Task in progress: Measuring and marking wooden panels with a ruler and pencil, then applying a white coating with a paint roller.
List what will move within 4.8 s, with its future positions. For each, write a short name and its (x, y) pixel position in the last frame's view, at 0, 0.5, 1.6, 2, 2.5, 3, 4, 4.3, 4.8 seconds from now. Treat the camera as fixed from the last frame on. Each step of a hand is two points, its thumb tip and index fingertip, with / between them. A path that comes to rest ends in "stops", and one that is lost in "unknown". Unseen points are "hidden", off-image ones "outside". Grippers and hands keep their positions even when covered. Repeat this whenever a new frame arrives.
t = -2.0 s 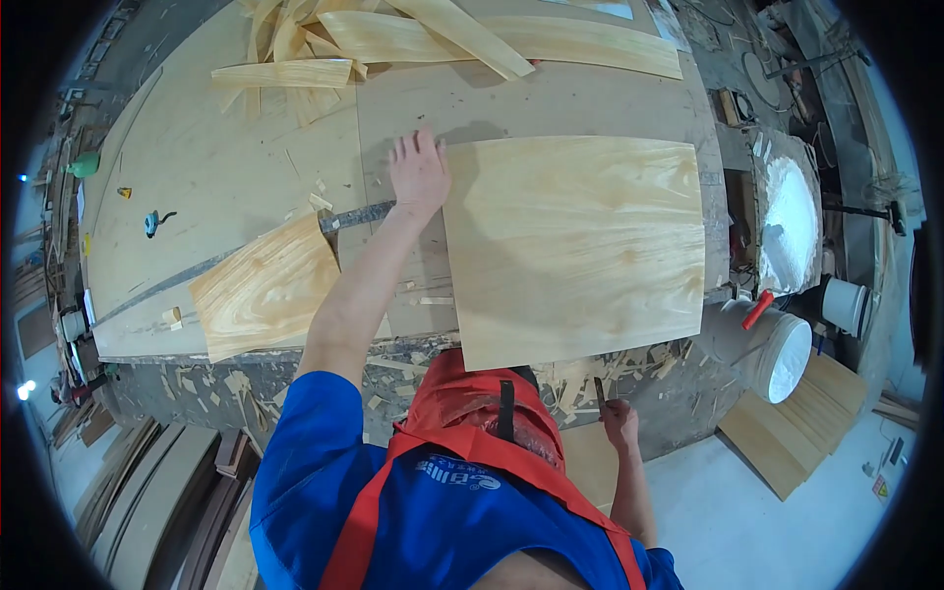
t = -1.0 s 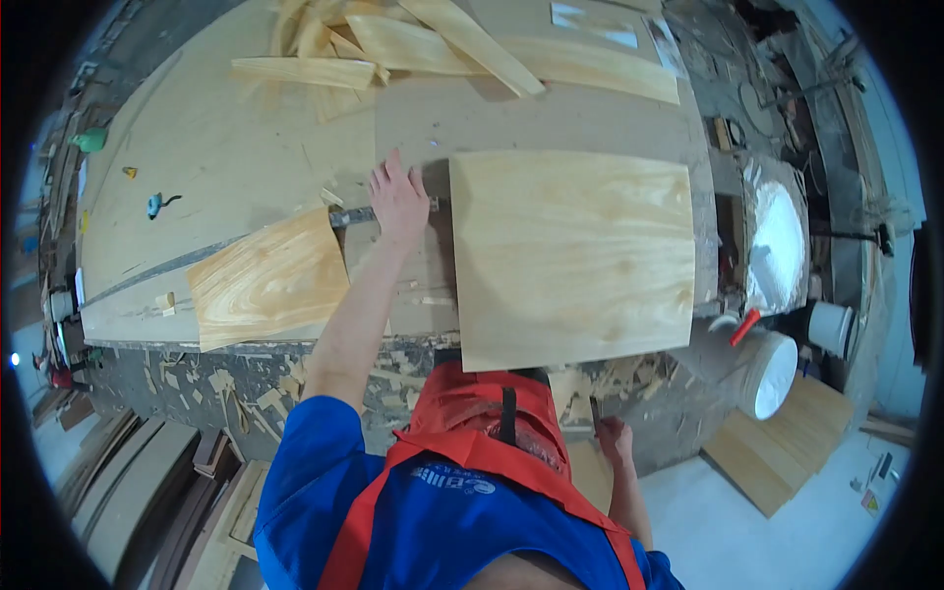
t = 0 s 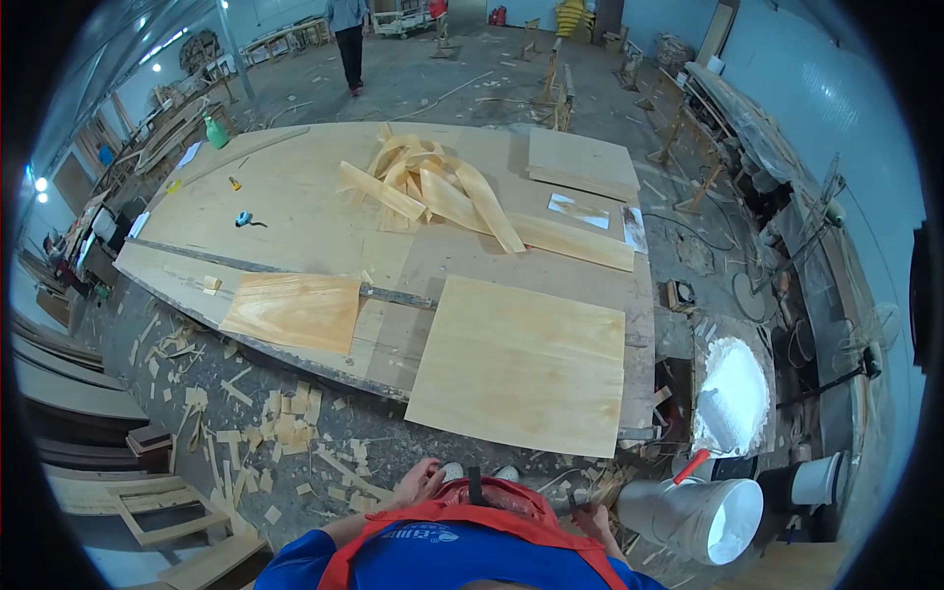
thin metal blade: (572, 501) (578, 526) (685, 308) (686, 307) hidden hidden hidden hidden hidden
left hand: (443, 473)/(440, 465) (429, 478)/(424, 475) (435, 496)/(423, 493) (445, 523)/(433, 524) (436, 526)/(428, 534) (414, 508)/(416, 524) (495, 471)/(514, 472) (495, 493)/(503, 490) (426, 537)/(434, 513)
right hand: (576, 507)/(573, 512) (580, 531)/(576, 538) (685, 317)/(683, 319) (688, 310)/(685, 313) (698, 356)/(696, 367) (682, 419)/(674, 435) (457, 525)/(445, 517) (475, 503)/(465, 495) (543, 485)/(545, 489)

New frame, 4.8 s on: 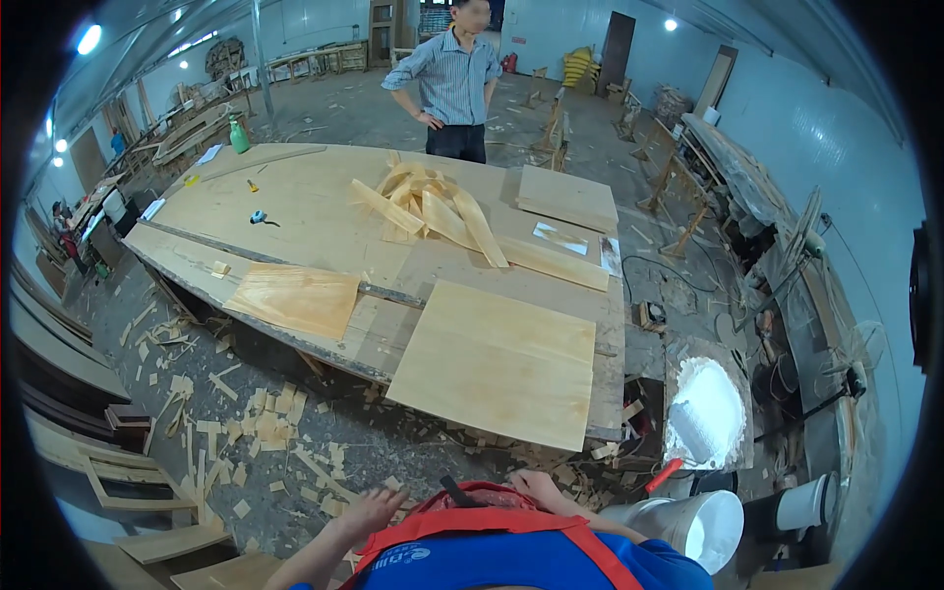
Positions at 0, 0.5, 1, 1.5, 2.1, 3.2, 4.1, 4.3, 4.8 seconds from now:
left hand: (395, 515)/(405, 492) (381, 536)/(394, 513) (386, 556)/(402, 536) (416, 533)/(416, 519) (439, 476)/(425, 479) (452, 432)/(463, 432) (435, 404)/(447, 407) (409, 350)/(423, 365) (413, 315)/(413, 337)
right hand: (514, 477)/(515, 483) (545, 515)/(544, 515) (545, 531)/(544, 529) (562, 521)/(561, 520) (590, 427)/(592, 429) (550, 296)/(554, 305) (521, 304)/(533, 313) (541, 308)/(545, 322) (552, 367)/(544, 382)

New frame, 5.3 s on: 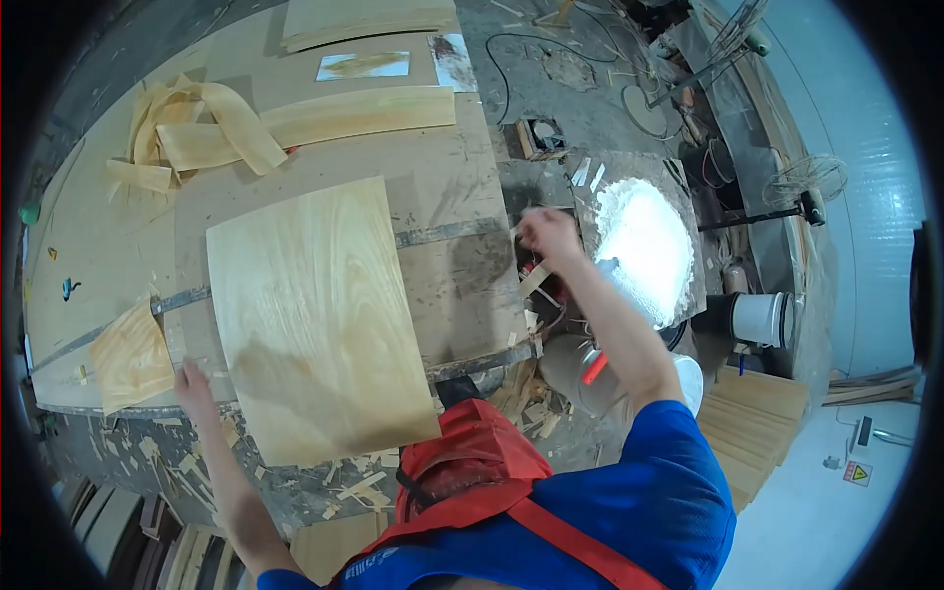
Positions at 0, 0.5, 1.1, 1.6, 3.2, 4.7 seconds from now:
thin metal blade: hidden (561, 147) (565, 202) (524, 415) (569, 436) (260, 439)
left hand: (190, 358)/(201, 367) (306, 508)/(322, 519) (331, 498)/(343, 508) (330, 489)/(341, 496) (412, 494)/(407, 487) (286, 439)/(292, 437)
right hand: (528, 218)/(524, 222) (554, 146)/(557, 151) (575, 198)/(580, 203) (540, 431)/(535, 427) (582, 440)/(582, 440) (252, 434)/(257, 425)

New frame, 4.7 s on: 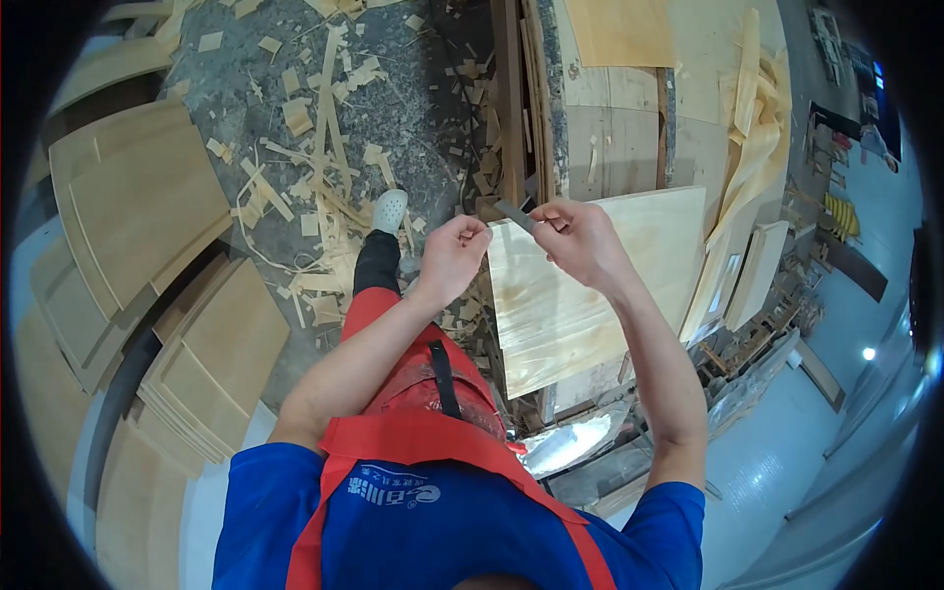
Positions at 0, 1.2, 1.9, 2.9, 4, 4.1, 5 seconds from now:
thin metal blade: (516, 215) (498, 229) (507, 236) (502, 236) (502, 249) (496, 261) (507, 283)
right hand: (541, 224)/(538, 218) (516, 234)/(524, 230) (522, 250)/(521, 239) (514, 255)/(514, 245) (513, 269)/(510, 263) (508, 271)/(505, 264) (512, 300)/(513, 297)

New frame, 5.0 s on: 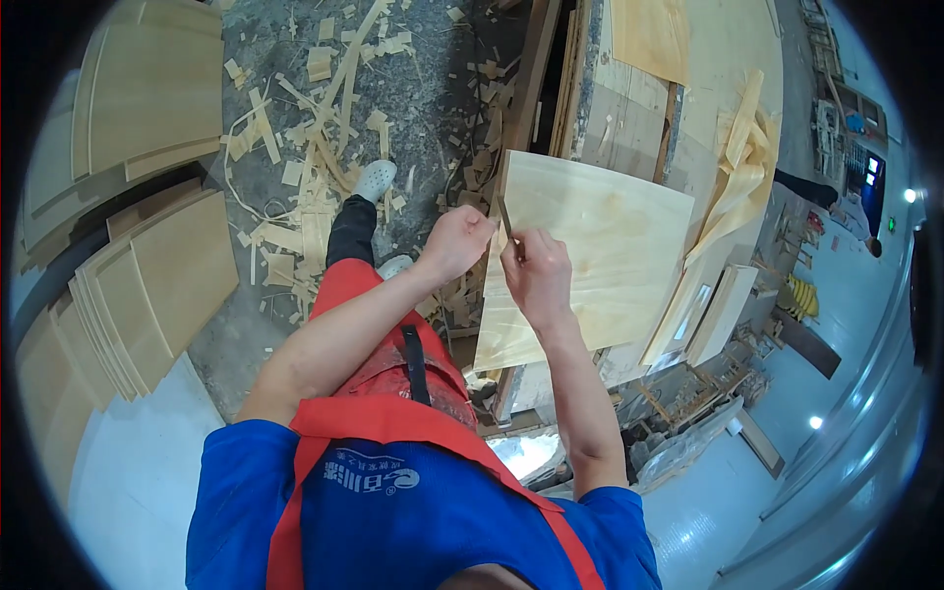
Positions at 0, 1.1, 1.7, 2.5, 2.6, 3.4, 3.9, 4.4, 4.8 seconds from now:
thin metal blade: (506, 221) (492, 274) (494, 293) (482, 322) (482, 323) (483, 348) (476, 357) (478, 362) (467, 375)
left hand: (489, 222)/(485, 228) (483, 264)/(477, 271) (480, 289)/(473, 295) (476, 311)/(467, 327) (476, 313)/(467, 328) (473, 354)/(467, 355) (474, 358)/(468, 360) (469, 358)/(467, 363) (454, 337)/(440, 344)
right hand: (508, 241)/(510, 236) (498, 290)/(500, 286) (497, 312)/(499, 310) (487, 336)/(490, 334) (488, 338)/(491, 336) (486, 365)/(489, 363) (482, 372)/(485, 371) (482, 379)/(484, 377) (475, 387)/(479, 384)

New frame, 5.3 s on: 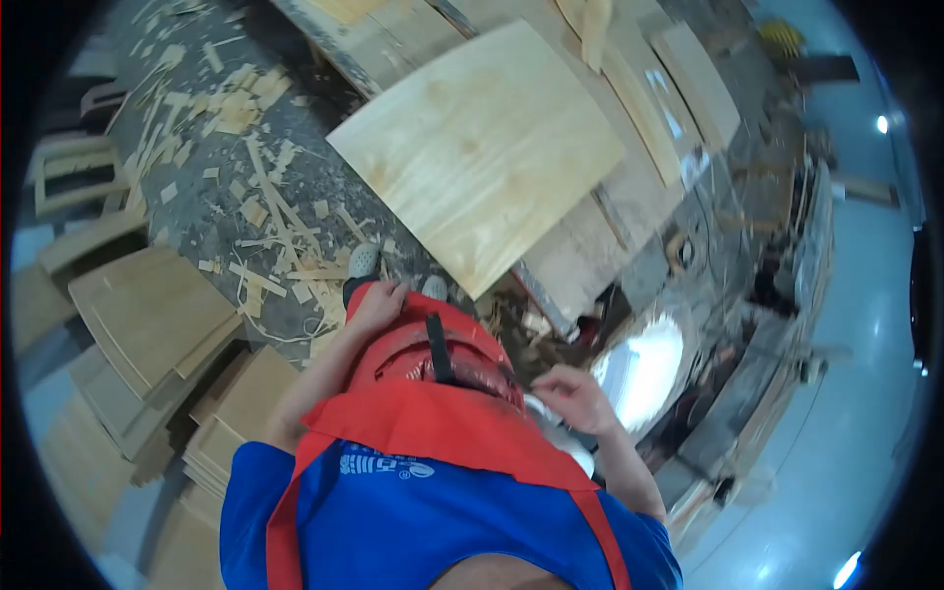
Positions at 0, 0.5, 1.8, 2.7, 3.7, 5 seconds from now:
large veneered wooden panel: (479, 150) (479, 150) (479, 150) (496, 146) (550, 305) (418, 587)
thin metal blade: (519, 385) (483, 396) (674, 271) hidden hidden hidden
left hand: (413, 284)/(407, 302) (463, 309)/(438, 319) (323, 346)/(315, 350) (452, 49)/(430, 60) (558, 175)/(534, 167) outside/(476, 589)
right hand: (538, 394)/(535, 383) (488, 413)/(488, 408) (673, 276)/(670, 277) (585, 228)/(574, 229) (542, 400)/(537, 394) outside

